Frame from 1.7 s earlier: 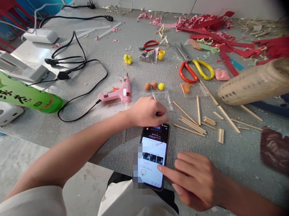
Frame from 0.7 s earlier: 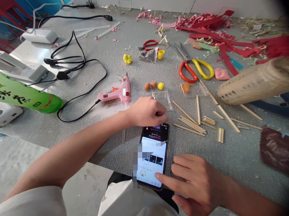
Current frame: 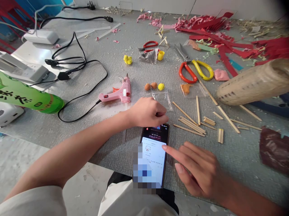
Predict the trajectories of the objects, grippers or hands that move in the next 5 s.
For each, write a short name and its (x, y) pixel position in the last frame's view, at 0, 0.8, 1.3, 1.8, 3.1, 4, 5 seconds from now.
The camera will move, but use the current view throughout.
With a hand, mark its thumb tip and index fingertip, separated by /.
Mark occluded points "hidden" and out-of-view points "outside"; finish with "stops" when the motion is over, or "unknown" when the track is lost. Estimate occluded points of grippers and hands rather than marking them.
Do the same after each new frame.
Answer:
left hand: (163, 116)/(152, 116) (163, 116)/(152, 117) (166, 115)/(153, 118) (165, 114)/(153, 117) (173, 112)/(153, 116) stops
right hand: (177, 164)/(164, 147) (164, 176)/(151, 158) (180, 158)/(168, 139) (177, 158)/(165, 140) (182, 179)/(163, 163) (175, 195)/(156, 170) (180, 164)/(161, 151)

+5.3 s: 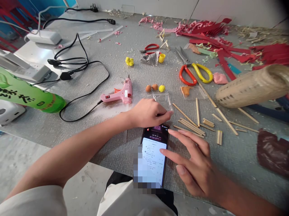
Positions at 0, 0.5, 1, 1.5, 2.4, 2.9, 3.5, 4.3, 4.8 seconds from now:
left hand: (173, 114)/(154, 119) (173, 114)/(153, 118) (173, 113)/(153, 118) (173, 114)/(153, 119) (173, 114)/(153, 119) (173, 114)/(154, 120) (172, 120)/(154, 120) (173, 131)/(153, 119) (173, 132)/(153, 118)
right hand: (180, 164)/(161, 151) (182, 165)/(162, 152) (182, 166)/(162, 151) (182, 165)/(162, 150) (185, 166)/(166, 153) (181, 180)/(163, 165) (178, 187)/(160, 170) (177, 184)/(159, 168) (175, 184)/(159, 169)

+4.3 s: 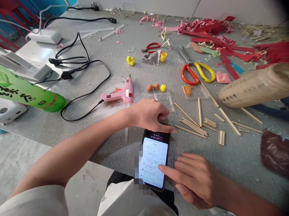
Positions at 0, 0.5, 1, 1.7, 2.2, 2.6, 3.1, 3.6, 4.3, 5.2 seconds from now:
left hand: (174, 131)/(154, 119) (174, 132)/(154, 118) (173, 131)/(154, 118) (173, 128)/(154, 118) (173, 127)/(154, 117) (174, 129)/(154, 117) (173, 126)/(154, 116) (171, 132)/(154, 117) (168, 132)/(154, 118) (174, 124)/(154, 116)
right hand: (178, 185)/(160, 168) (177, 184)/(160, 169) (179, 167)/(164, 156) (181, 174)/(165, 162) (182, 175)/(165, 162) (183, 179)/(165, 164) (185, 180)/(166, 165) (184, 183)/(166, 168) (183, 188)/(164, 173) (187, 185)/(164, 165)

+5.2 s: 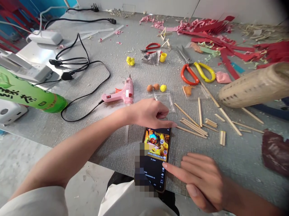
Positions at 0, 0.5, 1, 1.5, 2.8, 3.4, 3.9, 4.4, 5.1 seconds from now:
right hand: (188, 186)/(165, 166) (179, 190)/(159, 169) (188, 204)/(161, 181) (190, 174)/(168, 154) (191, 183)/(167, 159) (191, 182)/(167, 160) (191, 182)/(167, 161) (187, 215)/(159, 180) outside/(159, 183)

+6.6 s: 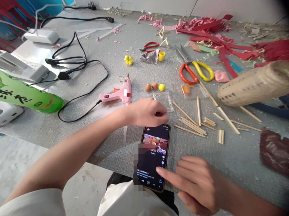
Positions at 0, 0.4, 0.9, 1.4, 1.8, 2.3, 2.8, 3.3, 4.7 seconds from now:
left hand: (164, 117)/(153, 117) (175, 126)/(154, 120) (181, 133)/(154, 120) (178, 131)/(153, 119) (178, 131)/(154, 120) (178, 131)/(154, 120) (178, 129)/(154, 120) (179, 128)/(154, 120) (182, 124)/(155, 121)
right hand: (180, 193)/(159, 170) (186, 156)/(187, 134) (186, 155)/(192, 140) (184, 156)/(186, 138) (184, 157)/(182, 141) (183, 157)/(182, 140) (184, 156)/(181, 139) (184, 156)/(179, 141) (182, 154)/(176, 139)

